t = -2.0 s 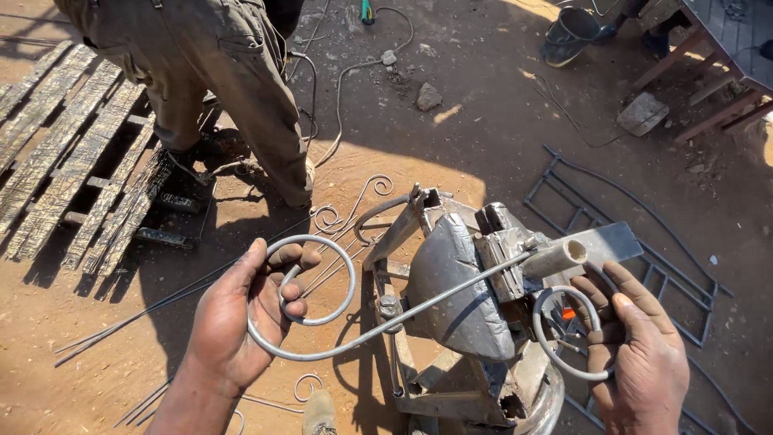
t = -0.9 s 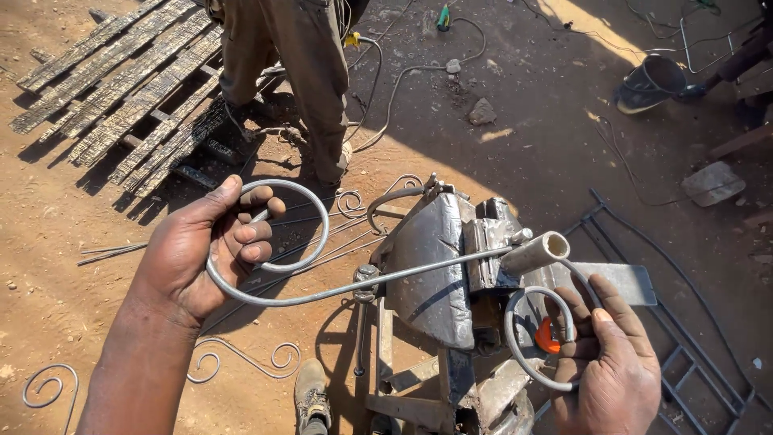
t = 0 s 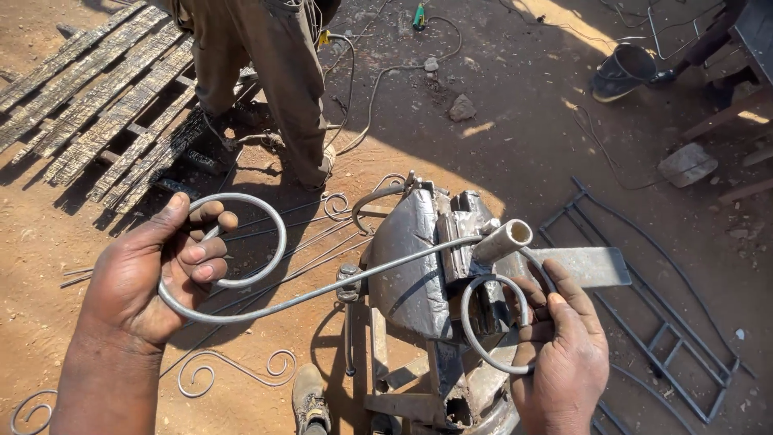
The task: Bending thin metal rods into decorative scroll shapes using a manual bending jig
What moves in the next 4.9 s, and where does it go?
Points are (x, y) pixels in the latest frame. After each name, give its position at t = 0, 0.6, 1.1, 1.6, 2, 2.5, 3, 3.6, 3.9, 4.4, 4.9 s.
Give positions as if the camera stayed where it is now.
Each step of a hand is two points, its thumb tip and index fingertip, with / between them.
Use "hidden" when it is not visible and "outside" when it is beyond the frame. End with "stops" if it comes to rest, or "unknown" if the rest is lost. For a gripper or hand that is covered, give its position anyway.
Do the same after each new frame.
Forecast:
S-shaped metal scroll: (360, 277) (371, 319) (352, 286) (367, 267) (356, 273) (352, 285) (354, 295) (357, 338) (359, 291) (362, 403) outside
left hand: (181, 202)/(216, 213) (166, 295)/(198, 299) (124, 217)/(172, 235) (54, 253)/(67, 274) outside/(75, 271) (130, 152)/(141, 201) (173, 221)/(229, 206) (165, 318)/(200, 281) (176, 206)/(213, 183) (252, 370)/(272, 359) outside
right hand: (558, 298)/(547, 264) (563, 290)/(553, 261) (574, 289)/(539, 265) outside/(631, 251) (632, 241)/(568, 231) (562, 311)/(533, 318) (568, 295)/(553, 306) (566, 284)/(564, 308) (594, 299)/(551, 302) (521, 346)/(503, 341) (304, 408)/(326, 314)

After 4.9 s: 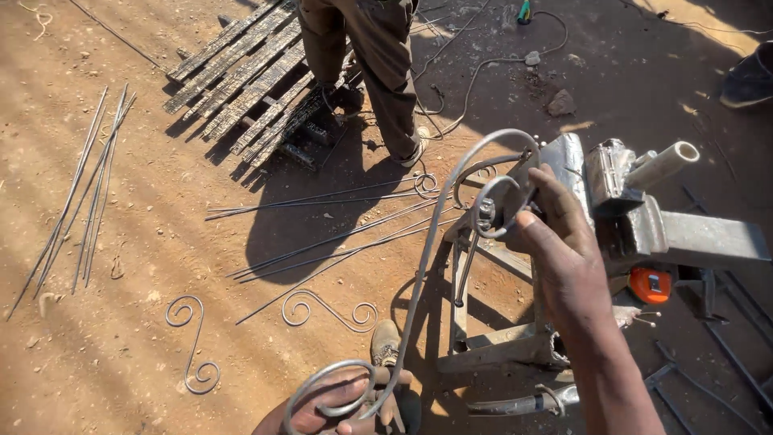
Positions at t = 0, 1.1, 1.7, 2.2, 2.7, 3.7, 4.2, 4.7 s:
S-shaped metal scroll: (419, 278) (286, 303) (325, 325) (327, 312) (325, 310) (326, 310) (325, 311) (311, 367)
left hand: (367, 376)/(404, 385) (207, 281)/(224, 287) (270, 326)/(272, 319) (276, 312)/(279, 306) (276, 315)/(280, 308) (275, 317)/(280, 308) (276, 318)/(280, 310) (244, 377)/(251, 381)
right hand: (523, 222)/(529, 176) (359, 311)/(357, 309) (372, 336)/(379, 327) (360, 326)/(368, 316) (356, 319)/(368, 310) (368, 323)/(372, 310) (358, 317)/(368, 309) (363, 367)/(369, 361)

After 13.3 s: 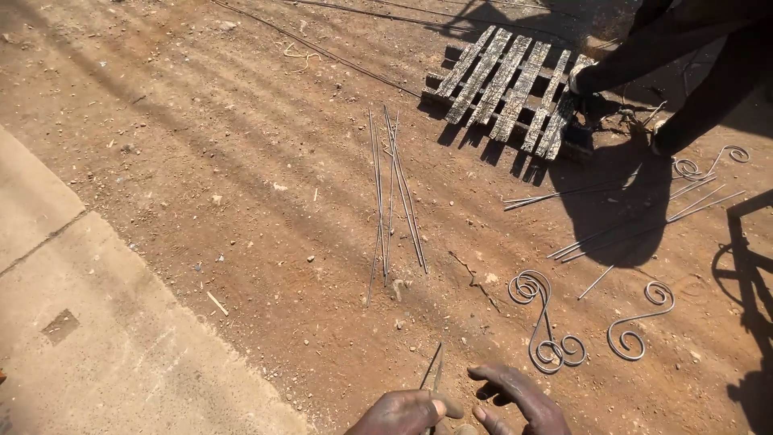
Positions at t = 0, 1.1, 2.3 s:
thin angled metal rod: (435, 375) (490, 400) outside
left hand: (442, 402)/(462, 414) outside outside
right hand: (476, 410)/(472, 373) outside outside

